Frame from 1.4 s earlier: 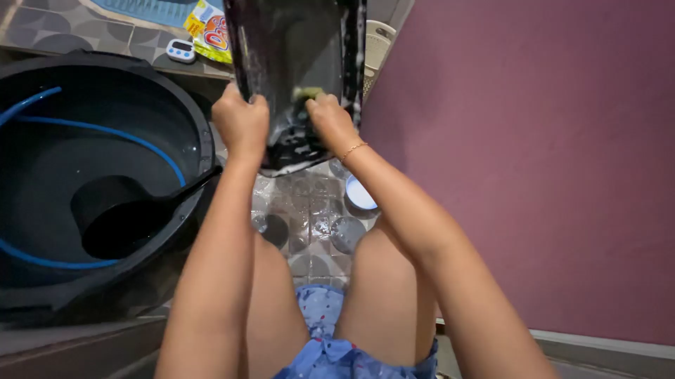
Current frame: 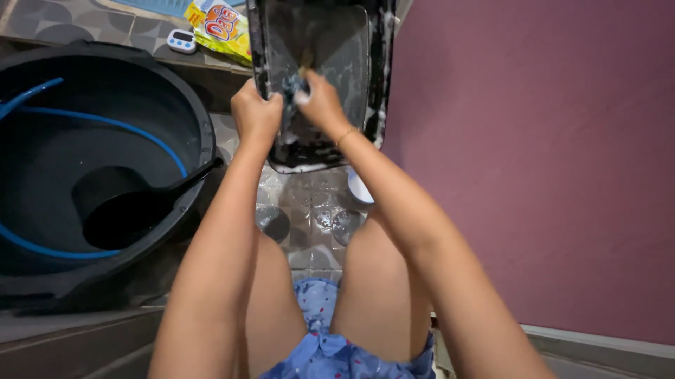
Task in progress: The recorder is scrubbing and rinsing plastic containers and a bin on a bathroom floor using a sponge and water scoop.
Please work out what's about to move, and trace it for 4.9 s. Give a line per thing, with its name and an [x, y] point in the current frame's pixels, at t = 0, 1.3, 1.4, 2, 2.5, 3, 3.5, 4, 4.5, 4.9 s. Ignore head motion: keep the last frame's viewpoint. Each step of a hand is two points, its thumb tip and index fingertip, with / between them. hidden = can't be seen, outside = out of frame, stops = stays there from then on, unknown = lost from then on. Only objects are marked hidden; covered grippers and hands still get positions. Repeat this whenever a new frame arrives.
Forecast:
black and grey swing bin lid: [322, 74] [294, 58] [288, 55] [258, 39] [270, 84] [279, 176] [316, 186] [289, 177] [284, 174] [303, 185]
yellow-green sponge: [298, 81] [319, 99] [328, 94] [291, 101] [373, 121] [370, 194] [380, 197] [391, 200] stops
black water scoop: [121, 208] [121, 208] [121, 208] [121, 208] [121, 208] [121, 208] [121, 208] [71, 171] [100, 123] [202, 101]
left hand: [276, 91]/[271, 86] [250, 78]/[242, 68] [246, 77]/[235, 60] [236, 74]/[227, 70] [233, 93]/[224, 92] [254, 187]/[243, 190] [291, 191]/[280, 193] [267, 170]/[254, 163] [271, 186]/[253, 183] [281, 190]/[262, 175]
right hand: [299, 91]/[303, 74] [325, 119]/[324, 117] [328, 120]/[327, 120] [305, 120]/[298, 116] [384, 109]/[380, 111] [375, 182]/[373, 184] [235, 158]/[229, 148] [174, 205]/[173, 191] [165, 168]/[188, 174] [282, 136]/[286, 130]

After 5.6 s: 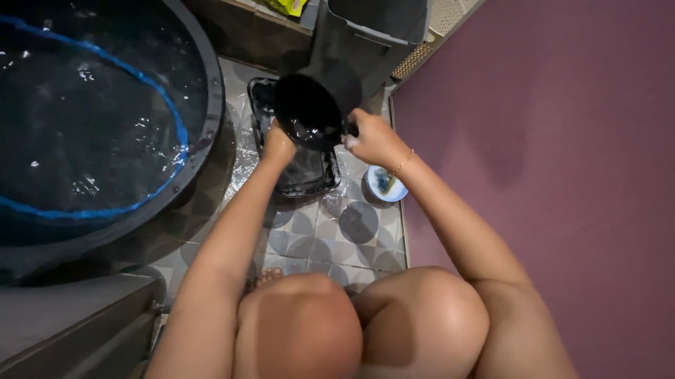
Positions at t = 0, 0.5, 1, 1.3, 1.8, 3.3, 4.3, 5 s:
black and grey swing bin lid: [301, 160] [283, 141] [285, 124] [270, 119] [294, 103] [289, 131] [281, 129] [286, 149]
black water scoop: [314, 107] [318, 128] [128, 74] [136, 106] [177, 20] [355, 51] [105, 96] [257, 73]
left hand: [295, 129]/[289, 118] [322, 206]/[307, 184] [317, 187]/[318, 184] [323, 169]/[326, 148] [287, 98]/[278, 91] [252, 91]/[242, 101] [262, 137]/[272, 145] [243, 145]/[232, 151]
right hand: [346, 139]/[351, 120] [349, 155]/[346, 147] [204, 109]/[205, 107] [179, 127]/[181, 120] [263, 33]/[267, 31] [362, 99]/[377, 85] [155, 128]/[156, 131] [286, 105]/[291, 98]

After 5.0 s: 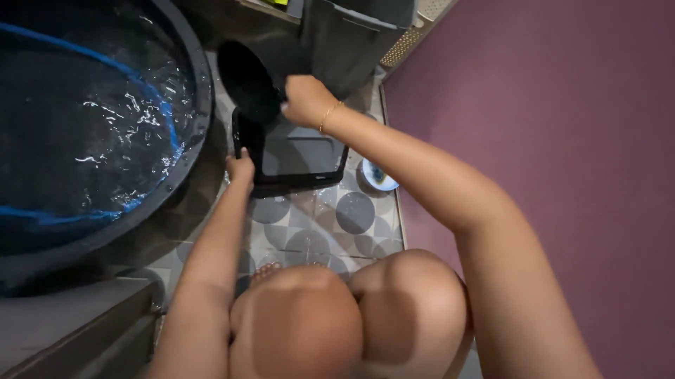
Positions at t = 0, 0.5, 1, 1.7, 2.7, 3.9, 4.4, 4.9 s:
black and grey swing bin lid: [292, 151] [294, 156] [315, 153] stops
black water scoop: [262, 79] [278, 88] [327, 101] [254, 55] [241, 80] [306, 68] [289, 65] [341, 74]
left hand: [244, 146]/[233, 151] [235, 148]/[238, 153] [301, 150]/[298, 127] [284, 157]/[288, 139] [289, 157]/[282, 135] [301, 105]/[265, 86] [288, 95]/[251, 84] [269, 171]/[228, 156]
right hand: [288, 104]/[293, 97] [300, 115]/[307, 106] [353, 137]/[355, 130] [308, 111]/[306, 106] [284, 108]/[298, 96] [315, 103]/[311, 106] [316, 95]/[307, 98] [357, 109]/[368, 116]

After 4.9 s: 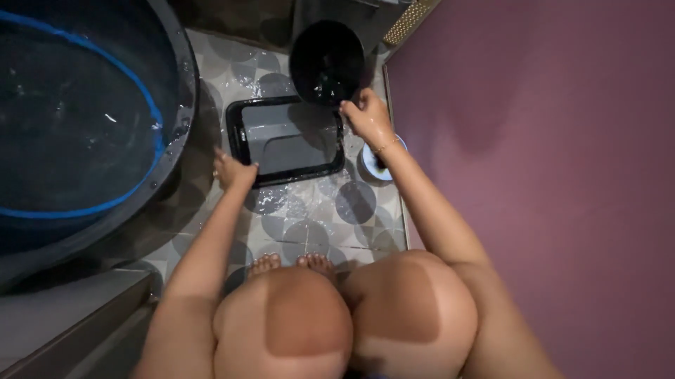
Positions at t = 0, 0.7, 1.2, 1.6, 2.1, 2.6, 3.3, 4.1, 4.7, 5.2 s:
black and grey swing bin lid: [287, 141] [281, 149] [285, 132] [290, 132] [274, 152] [190, 113] [262, 150] [305, 123] [297, 138] [298, 131]
black water scoop: [327, 63] [308, 103] [382, 76] [375, 68] [148, 29] [86, 80] [273, 23] [329, 146] [338, 111] [365, 71]
left hand: [258, 162]/[215, 147] [239, 171]/[223, 170] [238, 170]/[237, 162] [247, 168]/[247, 165] [250, 163]/[229, 157] [256, 146]/[231, 125] [276, 149]/[276, 145] [292, 184]/[293, 183] [276, 190]/[281, 183] [276, 187]/[278, 181]
right hand: [344, 100]/[355, 107] [324, 143]/[330, 126] [390, 114]/[403, 99] [385, 123]/[395, 108] [229, 61]/[226, 54] [123, 107]/[126, 104] [328, 38]/[344, 51] [355, 168]/[366, 157] [358, 142]/[366, 131] [363, 104]/[372, 101]

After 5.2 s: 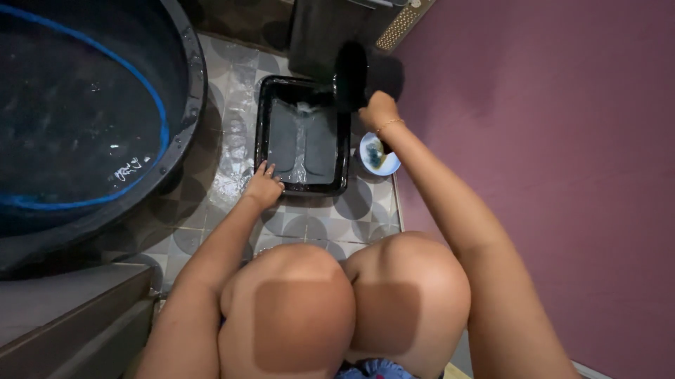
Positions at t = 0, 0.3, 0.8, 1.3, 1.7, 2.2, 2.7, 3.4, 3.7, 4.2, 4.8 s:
black and grey swing bin lid: [303, 135] [304, 134] [308, 149] [308, 131] [299, 146] [299, 120] [301, 131] [297, 143] [294, 140] [306, 117] [335, 65]
black water scoop: [366, 77] [349, 84] [287, 102] [90, 93] [5, 147] [319, 159] [358, 93] [147, 94] [143, 112] stops
left hand: [276, 191]/[278, 185] [279, 187]/[279, 182] [277, 183]/[275, 179] [290, 171]/[293, 150] [278, 167]/[277, 157] [276, 167]/[275, 157] [275, 174]/[271, 168] [272, 176]/[273, 176] [273, 177]/[274, 178] [297, 151]/[292, 144] [294, 79]/[309, 73]
right hand: [363, 109]/[371, 106] [351, 118]/[360, 108] [332, 143]/[328, 135] [163, 123]/[165, 124] [181, 92]/[192, 84] [342, 175]/[349, 166] [380, 130]/[380, 124] [217, 99]/[213, 84] [211, 94]/[189, 68] [354, 147]/[349, 150] [306, 100]/[299, 90]

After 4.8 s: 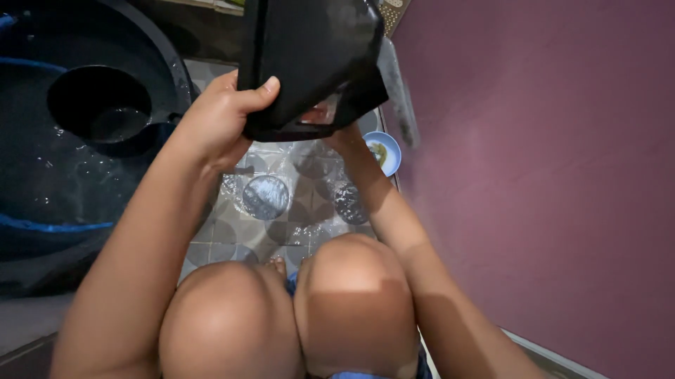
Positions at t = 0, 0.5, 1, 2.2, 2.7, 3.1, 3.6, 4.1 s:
black and grey swing bin lid: [314, 65] [334, 65] [350, 34] [328, 9] [318, 3] outside [316, 30] outside
left hand: [277, 82]/[293, 76] [277, 78]/[303, 71] [280, 46]/[291, 36] [298, 44]/outside [260, 57]/outside [259, 64]/outside [230, 33]/[241, 24] [217, 34]/[218, 33]
right hand: [312, 107]/[306, 98] [336, 118]/[332, 103] [429, 50]/[402, 35] [447, 13]/[402, 4] [397, 37]/[409, 3] [396, 47]/[409, 12] [402, 40]/[392, 40] outside

